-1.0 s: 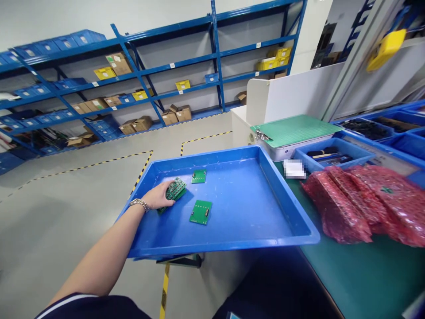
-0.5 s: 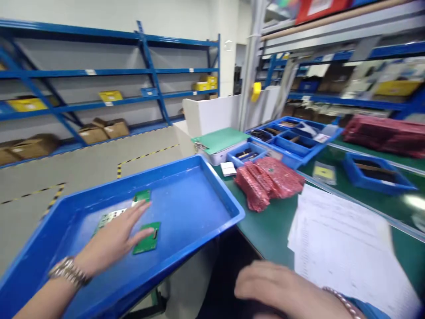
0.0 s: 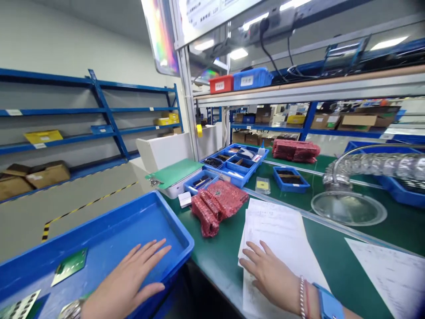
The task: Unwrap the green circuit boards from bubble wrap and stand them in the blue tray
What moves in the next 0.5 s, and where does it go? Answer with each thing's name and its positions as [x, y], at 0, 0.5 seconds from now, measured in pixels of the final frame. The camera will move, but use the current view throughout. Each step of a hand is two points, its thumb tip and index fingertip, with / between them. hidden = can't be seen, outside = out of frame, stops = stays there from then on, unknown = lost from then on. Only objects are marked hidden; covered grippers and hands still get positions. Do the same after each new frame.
left hand: [163, 284]/[174, 247] [224, 227]/[226, 207]
right hand: [253, 278]/[240, 262] [230, 192]/[232, 193]

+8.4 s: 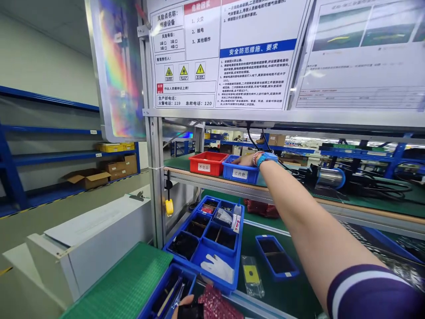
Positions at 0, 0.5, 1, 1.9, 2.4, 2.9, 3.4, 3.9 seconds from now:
black plastic shell: hidden hidden outside outside [164, 308] [126, 300] stops

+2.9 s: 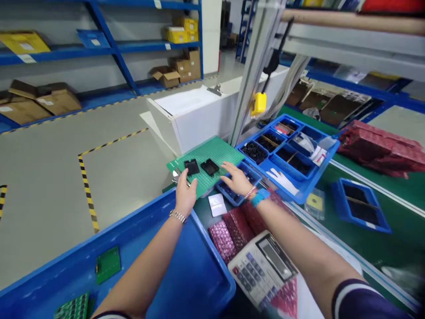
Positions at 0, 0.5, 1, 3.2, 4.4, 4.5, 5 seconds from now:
white desktop calculator: [263, 272] [267, 272] outside hidden outside outside outside
right hand: [223, 178]/[220, 168] [301, 275]/[292, 259] outside [266, 252]/[269, 238] outside outside outside

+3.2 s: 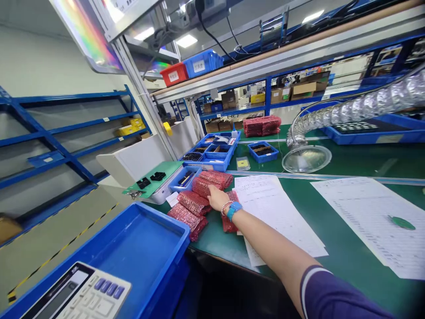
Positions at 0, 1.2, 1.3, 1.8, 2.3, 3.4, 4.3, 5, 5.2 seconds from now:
right hand: [205, 195]/[206, 188] [184, 238]/[173, 236] outside outside outside outside outside outside outside

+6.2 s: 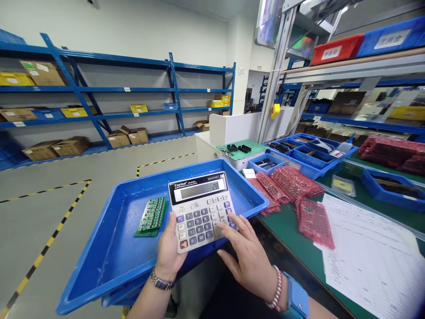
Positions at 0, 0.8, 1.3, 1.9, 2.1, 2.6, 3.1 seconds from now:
right hand: [224, 249]/[219, 229] [221, 244]/[217, 225] [209, 248]/[204, 231] [204, 256]/[198, 243] [202, 257]/[198, 240] [229, 252]/[222, 238] [215, 282]/[207, 275]

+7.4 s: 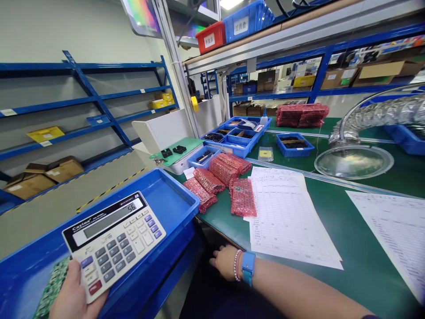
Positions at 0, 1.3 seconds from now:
right hand: [221, 273]/[216, 265] [258, 184]/[256, 190]

